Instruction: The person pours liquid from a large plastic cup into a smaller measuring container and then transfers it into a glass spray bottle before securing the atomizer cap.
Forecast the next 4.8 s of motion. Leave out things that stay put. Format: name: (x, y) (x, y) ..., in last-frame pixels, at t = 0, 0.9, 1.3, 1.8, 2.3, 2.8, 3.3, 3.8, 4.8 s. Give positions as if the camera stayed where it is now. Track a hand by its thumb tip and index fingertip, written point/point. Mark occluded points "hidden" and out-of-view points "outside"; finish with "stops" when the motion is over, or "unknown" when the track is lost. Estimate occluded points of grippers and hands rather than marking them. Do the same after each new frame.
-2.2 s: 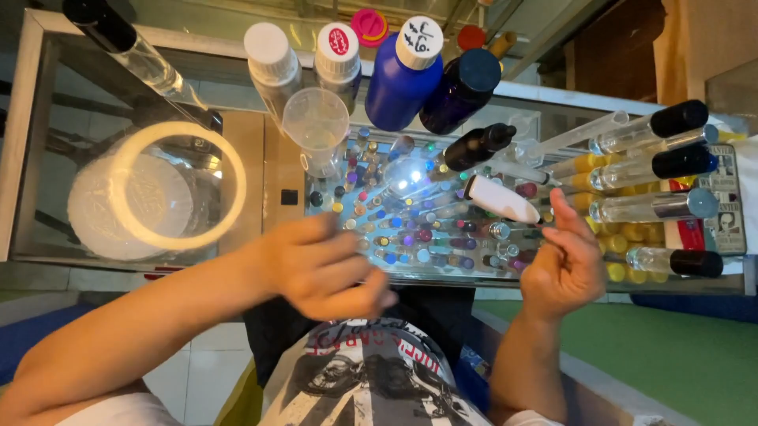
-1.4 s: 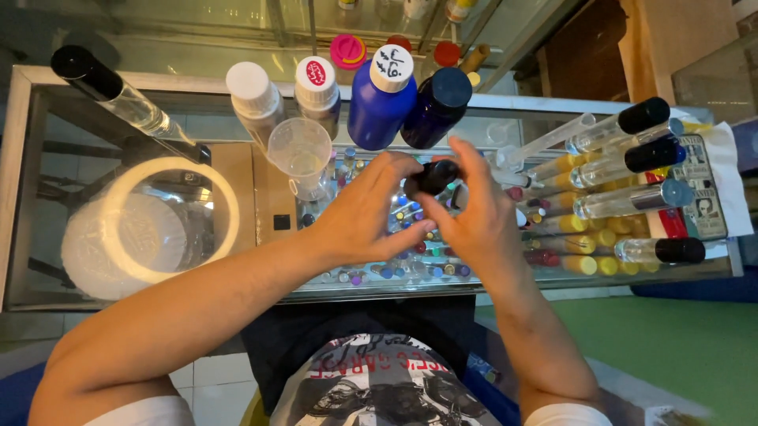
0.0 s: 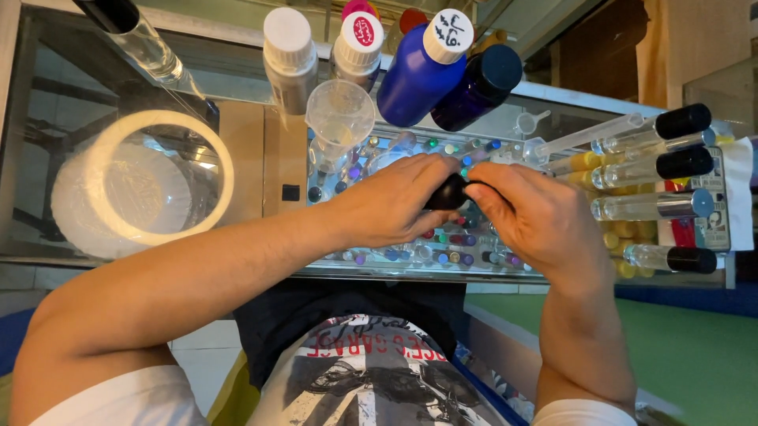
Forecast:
small black dropper bottle: (450, 192) (453, 202) (455, 203) (560, 140) (513, 105) stops
clear plastic measuring cup: (339, 121) (339, 121) (339, 121) (339, 121) (339, 121) (339, 121) (339, 121) (339, 121) (314, 134)
left hand: (459, 218)/(455, 182) (451, 227)/(452, 195) (453, 221)/(455, 195) (461, 234)/(472, 168) (447, 248)/(461, 224) (447, 248)/(459, 225) (455, 248)/(447, 230) (462, 280)/(442, 252) (338, 165)/(282, 107)
right hand: (472, 194)/(474, 176) (476, 215)/(472, 166) (468, 208)/(468, 180) (579, 151)/(609, 125) (531, 111)/(546, 76) (525, 103)/(549, 56) (548, 214)/(537, 204) (542, 200)/(544, 196) (535, 204)/(540, 199)

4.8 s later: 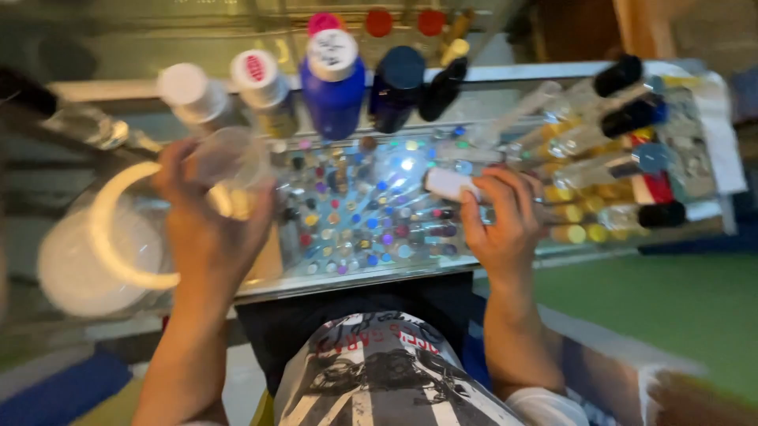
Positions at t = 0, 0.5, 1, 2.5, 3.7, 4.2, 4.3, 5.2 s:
clear glass spray bottle: (596, 169) (596, 169) (602, 167) (376, 241) (362, 238) stops
silver bottle cap: (642, 161) (642, 161) (653, 156) (395, 241) (377, 171) stops
tall clear graduated cylinder: (519, 115) (519, 115) (519, 115) (519, 115) (519, 115) (532, 103) (545, 100) (540, 103)
left hand: (269, 188)/(192, 148) (267, 206)/(230, 173) (267, 206)/(246, 191) (359, 251)/(368, 220) (366, 248)/(357, 222) (366, 253)/(358, 226) (367, 252)/(359, 225) (366, 247)/(359, 221)
right hand: (471, 188)/(477, 182) (609, 187)/(672, 191) (590, 166)/(661, 151) (384, 260)/(378, 227) (420, 180)/(445, 163) (502, 119)/(555, 65) (511, 115)/(567, 67) (469, 127)/(468, 91)

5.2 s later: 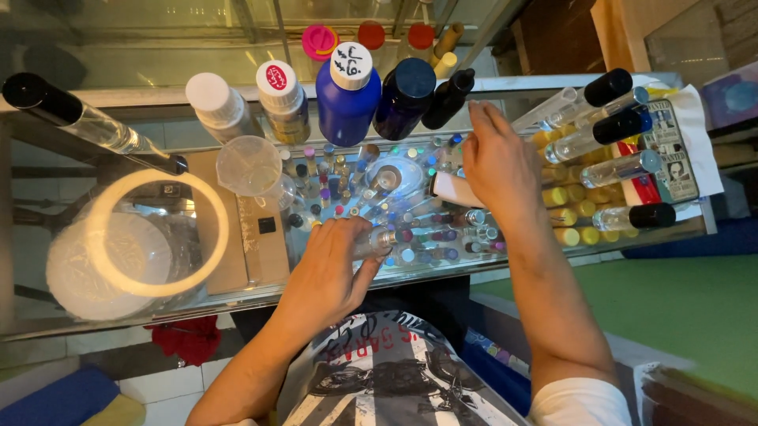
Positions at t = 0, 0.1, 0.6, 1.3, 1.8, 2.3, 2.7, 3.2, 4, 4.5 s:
metal atomizer pump with tube: (387, 239) (389, 239) (396, 234) (398, 235) (397, 238) (396, 232) (393, 229) (409, 218) (439, 216) (383, 212)
small clear plastic funnel: (473, 118) hidden hidden hidden hidden hidden hidden hidden (370, 232) (368, 239)
left hand: (379, 253)/(373, 227) (380, 254)/(374, 226) (380, 255)/(372, 229) (386, 257)/(375, 229) (391, 268)/(375, 235) (389, 263)/(372, 231) (385, 259)/(367, 228) (373, 260)/(366, 222) stops
right hand: (472, 138)/(470, 104) (480, 135)/(482, 102) (415, 177)/(411, 166) (380, 248)/(386, 227) (389, 255)/(372, 252) (379, 246)/(379, 208) (382, 238)/(382, 212) (410, 222)/(403, 206) (430, 217)/(437, 212) (385, 219)/(385, 224)

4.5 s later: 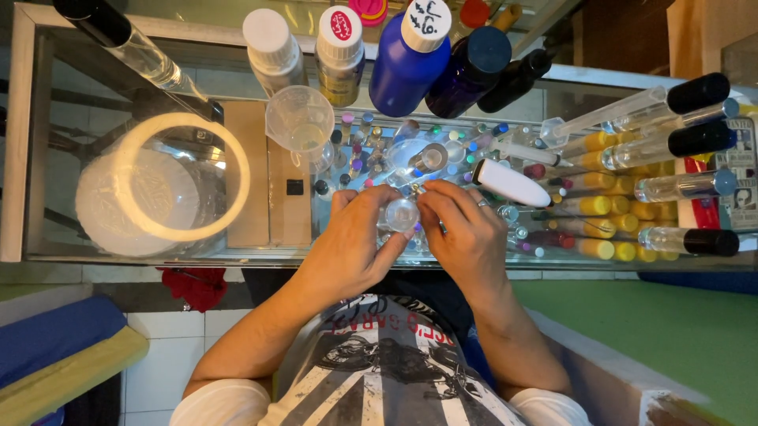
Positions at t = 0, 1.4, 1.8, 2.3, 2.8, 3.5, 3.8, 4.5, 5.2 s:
clear plastic measuring cup: (301, 125) (301, 125) (301, 125) (301, 125) (302, 127) (558, 126) (546, 115) (517, 144) (508, 133)
clear glass spray bottle: (394, 219) (398, 223) (398, 224) (392, 226) (390, 227) (395, 179) (399, 177) (393, 181) (390, 180)
small clear plastic funnel: (403, 215) (411, 220) (412, 222) (407, 226) (406, 227) (410, 167) (416, 164) (415, 173) (415, 172)
left hand: (408, 232)/(399, 197) (407, 233)/(406, 201) (409, 235)/(407, 203) (402, 242)/(399, 207) (396, 246)/(396, 219) (408, 202)/(420, 139) (413, 201)/(404, 172) (409, 200)/(409, 167) (410, 207)/(424, 159)
right hand: (423, 197)/(422, 202) (466, 220)/(439, 222) (439, 221)/(417, 223) (367, 167)/(369, 103) (304, 166)/(288, 88) (535, 158)/(572, 69) (511, 142)/(550, 69) (471, 165)/(531, 84) (485, 163)/(520, 76)

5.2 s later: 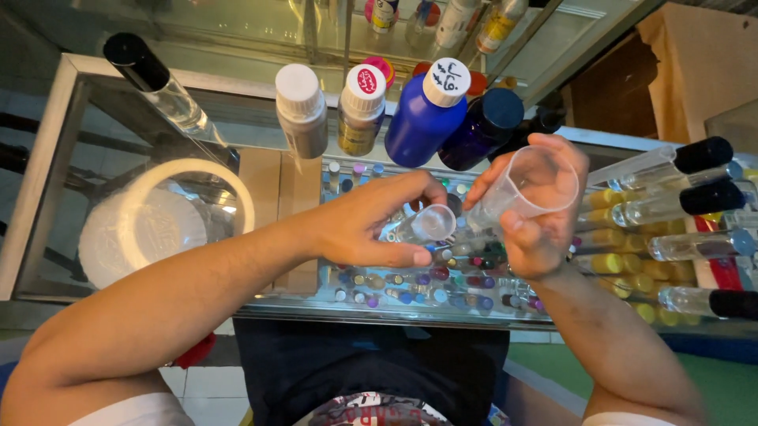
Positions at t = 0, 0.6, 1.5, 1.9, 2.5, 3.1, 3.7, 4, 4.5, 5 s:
clear plastic measuring cup: (528, 188) (526, 197) (511, 204) (503, 197) (502, 203) (487, 199) stops
clear glass spray bottle: (410, 230) (409, 226) (408, 216) (407, 210) (402, 209) (404, 213) stops
left hand: (431, 258)/(445, 210) (438, 248)/(446, 207) (442, 234)/(441, 215) (434, 227)/(436, 211) (432, 231)/(436, 210) stops
right hand: (508, 216)/(538, 135) (481, 211)/(543, 147) (455, 204)/(518, 159) (459, 202)/(521, 159) (457, 204)/(517, 160) (455, 194)/(516, 173) (463, 194)/(509, 173) (462, 198)/(508, 174) stops

